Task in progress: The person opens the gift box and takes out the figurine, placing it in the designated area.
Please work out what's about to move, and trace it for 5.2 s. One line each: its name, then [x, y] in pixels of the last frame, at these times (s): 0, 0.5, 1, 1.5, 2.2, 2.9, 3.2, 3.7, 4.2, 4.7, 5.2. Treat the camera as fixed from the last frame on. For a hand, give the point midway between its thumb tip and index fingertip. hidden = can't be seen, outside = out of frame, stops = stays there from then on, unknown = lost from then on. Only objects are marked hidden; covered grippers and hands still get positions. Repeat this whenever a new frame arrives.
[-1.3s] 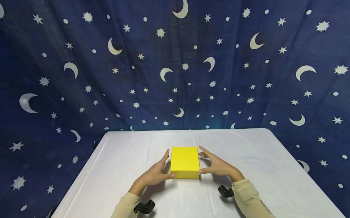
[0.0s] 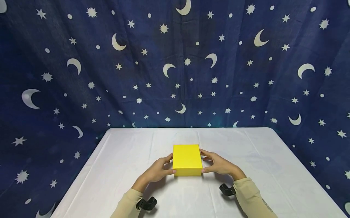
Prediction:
yellow square box lid: [187, 157] [185, 156] [186, 155] [185, 155] [185, 154] [185, 152] [185, 150] [185, 149] [186, 148] stops
right hand: [201, 160] [199, 158] [199, 157] [199, 157] [200, 157] [200, 155] [200, 153] [200, 152] [200, 147] stops

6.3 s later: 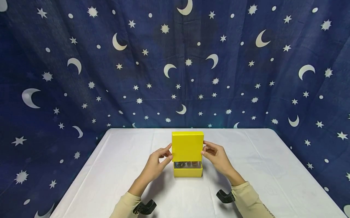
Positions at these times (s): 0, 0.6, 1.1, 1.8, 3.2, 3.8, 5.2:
yellow square box lid: [188, 147] [189, 146] [192, 145] [188, 146] [185, 147] [182, 147] [168, 151]
left hand: [173, 150] [175, 151] [176, 151] [172, 148] [171, 148] [169, 150] [154, 152]
right hand: [203, 147] [203, 147] [205, 146] [204, 144] [200, 146] [199, 148] [184, 153]

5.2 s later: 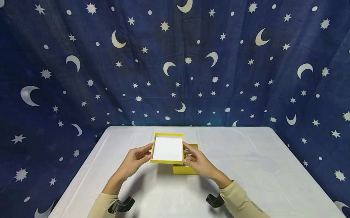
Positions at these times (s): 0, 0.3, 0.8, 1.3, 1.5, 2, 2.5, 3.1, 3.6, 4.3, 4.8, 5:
yellow square box lid: [167, 149] [163, 150] [153, 153] [144, 157] [142, 159] [140, 163] [139, 166] [139, 166] [140, 167] [141, 169] stops
left hand: [154, 151] [149, 152] [138, 155] [128, 159] [125, 160] [125, 165] [124, 168] [125, 168] [125, 168] [126, 171] stops
right hand: [184, 152] [179, 152] [169, 155] [160, 160] [157, 161] [154, 165] [153, 168] [153, 170] [153, 171] [153, 172] stops

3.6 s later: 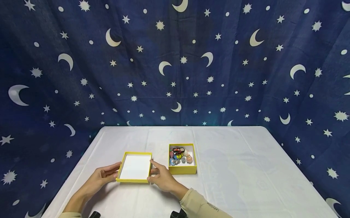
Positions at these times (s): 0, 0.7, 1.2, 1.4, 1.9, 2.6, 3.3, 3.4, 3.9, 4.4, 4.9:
left hand: [120, 169] [121, 172] [122, 171] [123, 171] [123, 173] [118, 163] [127, 159] [130, 158] [143, 152] [153, 148] [162, 146]
right hand: [148, 171] [149, 172] [150, 173] [150, 173] [150, 173] [149, 169] [155, 166] [157, 166] [164, 160] [173, 151] [184, 142]

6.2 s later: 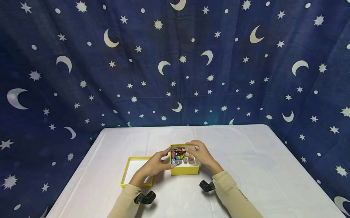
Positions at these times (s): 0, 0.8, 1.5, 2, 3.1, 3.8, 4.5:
small black and red figurine: [180, 151] [180, 151] [180, 151] [180, 151] [193, 140] [199, 138] [202, 140]
right hand: [187, 147] [186, 152] [185, 152] [186, 151] [198, 135] [202, 133] [204, 134]

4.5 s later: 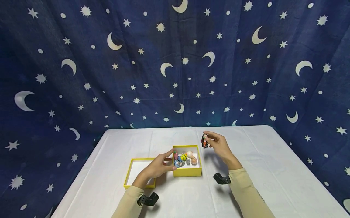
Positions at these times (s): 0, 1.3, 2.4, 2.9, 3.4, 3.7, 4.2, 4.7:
small black and red figurine: [205, 141] [208, 145] [208, 151] stops
right hand: [206, 135] [210, 140] [208, 146] [210, 145] [211, 143] [211, 141] [207, 139] [201, 142]

